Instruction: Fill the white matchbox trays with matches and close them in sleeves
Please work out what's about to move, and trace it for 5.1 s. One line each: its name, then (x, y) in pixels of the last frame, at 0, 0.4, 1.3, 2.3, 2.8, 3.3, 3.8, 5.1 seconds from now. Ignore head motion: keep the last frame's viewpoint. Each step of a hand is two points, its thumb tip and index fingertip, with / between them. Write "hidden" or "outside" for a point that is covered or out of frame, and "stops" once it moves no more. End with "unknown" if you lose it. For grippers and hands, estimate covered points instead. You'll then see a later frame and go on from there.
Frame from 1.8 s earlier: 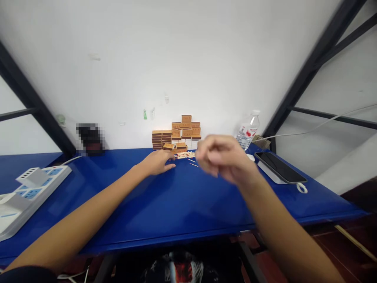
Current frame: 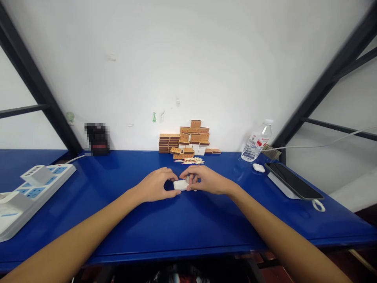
white matchbox tray: (181, 185) (175, 181) (178, 180) (155, 155) (158, 163) (177, 174) (175, 174) (179, 181)
empty white matchbox tray: (191, 182) (217, 175) stops
red-tipped match: (201, 171) (201, 171) (201, 171) (201, 171) (168, 174) (181, 167) hidden hidden
left hand: (179, 191)/(179, 184) (173, 185)/(173, 178) (175, 186)/(174, 180) (154, 162)/(150, 159) (156, 167)/(153, 164) (174, 180)/(173, 174) (172, 180)/(171, 175) (177, 186)/(175, 180)
right hand: (187, 189)/(180, 180) (208, 171)/(206, 167) (191, 165)/(194, 167) (169, 165)/(171, 167) (169, 172)/(168, 173) (180, 161)/(181, 162) (180, 173)/(180, 175) (181, 163)/(180, 162)

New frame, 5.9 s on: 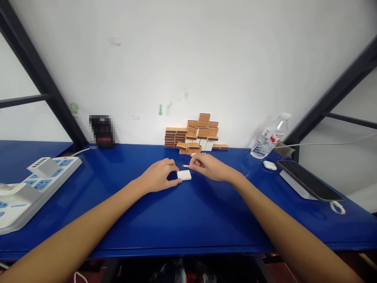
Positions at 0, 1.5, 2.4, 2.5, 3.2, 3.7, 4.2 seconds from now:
red-tipped match: (187, 166) (185, 175) hidden hidden hidden hidden hidden
right hand: (190, 167)/(192, 170) (188, 171)/(190, 174) (201, 162)/(204, 164) (203, 165)/(205, 165) (204, 158)/(204, 161) (204, 163)/(204, 166) (202, 162)/(203, 165)

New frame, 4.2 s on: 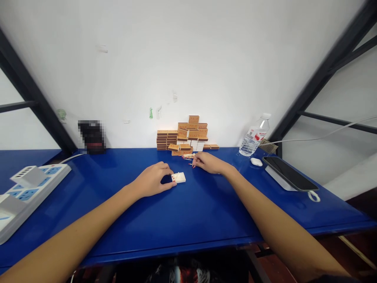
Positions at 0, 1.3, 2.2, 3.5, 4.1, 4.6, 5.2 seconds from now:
small bunch of matches: (193, 165) (190, 169) (189, 168) (179, 175) (178, 178) stops
right hand: (193, 162)/(195, 166) (190, 169)/(191, 167) (193, 167)/(194, 170) (181, 174)/(182, 174) (183, 177)/(182, 178) (181, 176)/(179, 176) (179, 176)/(182, 177)

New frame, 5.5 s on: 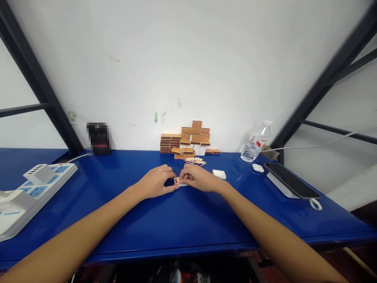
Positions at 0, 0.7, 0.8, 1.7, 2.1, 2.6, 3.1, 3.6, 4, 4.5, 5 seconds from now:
red-tipped match: hidden hidden hidden hidden hidden (205, 172) (184, 175) hidden hidden hidden hidden
red-tipped match: hidden hidden hidden hidden hidden hidden hidden hidden (200, 162) (184, 171) hidden
red-tipped match: hidden hidden hidden hidden hidden hidden hidden hidden hidden (181, 167) (167, 162)
right hand: (181, 181)/(181, 181) (179, 180)/(179, 180) (178, 183)/(179, 183) (184, 180)/(187, 181) (188, 168)/(190, 171) (207, 174)/(208, 173) (188, 173)/(188, 174) (203, 163)/(203, 161) (202, 163)/(203, 165) (187, 170)/(189, 173) (181, 167)/(184, 170)

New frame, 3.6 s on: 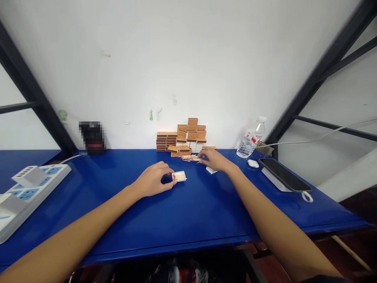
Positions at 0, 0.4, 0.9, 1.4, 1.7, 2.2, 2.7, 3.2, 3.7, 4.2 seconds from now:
white matchbox tray: (179, 177) (179, 175) (177, 176) (176, 177) (181, 184) (179, 179) stops
red-tipped match: hidden (197, 160) (181, 169) hidden hidden hidden hidden hidden hidden hidden
red-tipped match: hidden hidden (177, 165) (163, 161) (168, 165) (177, 172) (180, 178) hidden hidden hidden
left hand: (175, 182)/(176, 176) (176, 181)/(175, 175) (174, 180)/(173, 176) (174, 183)/(173, 179) (177, 190)/(176, 184) (176, 184)/(175, 180) stops
right hand: (200, 161)/(199, 159) (198, 161)/(199, 162) (184, 168)/(185, 171) (178, 165)/(180, 168) (158, 164)/(166, 165) (181, 171)/(182, 173) (187, 180)/(188, 180) (198, 156)/(198, 158) (198, 162)/(199, 163) (197, 165)/(200, 167)

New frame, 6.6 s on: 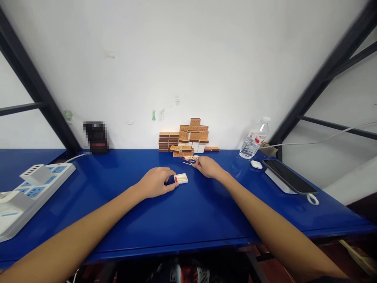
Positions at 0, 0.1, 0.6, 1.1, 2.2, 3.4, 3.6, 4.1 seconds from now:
red-tipped match: (191, 163) (192, 164) (181, 176) (181, 178) hidden hidden hidden hidden
red-tipped match: hidden hidden hidden hidden (186, 159) (182, 177) hidden hidden
right hand: (193, 164)/(198, 169) (195, 165)/(200, 169) (181, 175)/(184, 177) (184, 178)/(186, 179) (189, 165)/(189, 167) (183, 174)/(184, 177) (196, 158)/(197, 161) (198, 162)/(200, 164)

